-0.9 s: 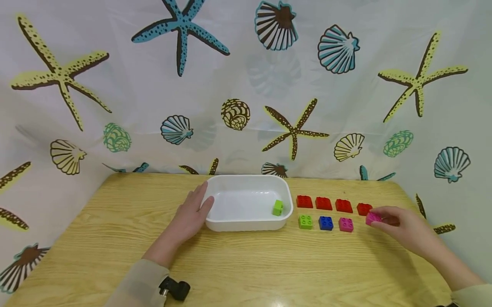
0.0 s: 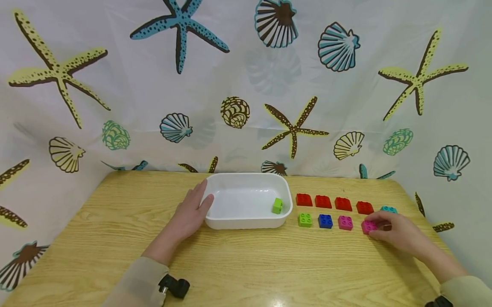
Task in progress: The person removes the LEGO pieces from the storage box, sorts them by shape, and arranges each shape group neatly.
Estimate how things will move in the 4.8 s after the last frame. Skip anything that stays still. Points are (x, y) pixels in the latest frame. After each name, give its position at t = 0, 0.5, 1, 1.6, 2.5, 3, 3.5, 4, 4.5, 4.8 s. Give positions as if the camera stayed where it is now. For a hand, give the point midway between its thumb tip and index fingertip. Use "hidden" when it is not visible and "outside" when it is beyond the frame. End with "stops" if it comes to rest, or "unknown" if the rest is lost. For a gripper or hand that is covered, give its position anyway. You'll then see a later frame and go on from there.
lime green square LEGO brick: (277, 206) (277, 206) (277, 206) (277, 206) (278, 206) (278, 204) (287, 195) (307, 189) (345, 199) (363, 202)
right hand: (341, 219) (340, 212) (320, 199) (279, 192) (260, 200) (260, 201) (267, 189) (283, 186) (316, 196) (332, 198)

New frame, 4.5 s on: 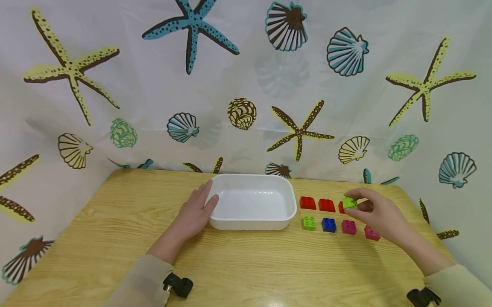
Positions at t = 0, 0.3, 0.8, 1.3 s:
lime green square LEGO brick: (350, 203) (367, 207) (396, 221) (398, 234)
right hand: (321, 199) (337, 201) (363, 214) (366, 223)

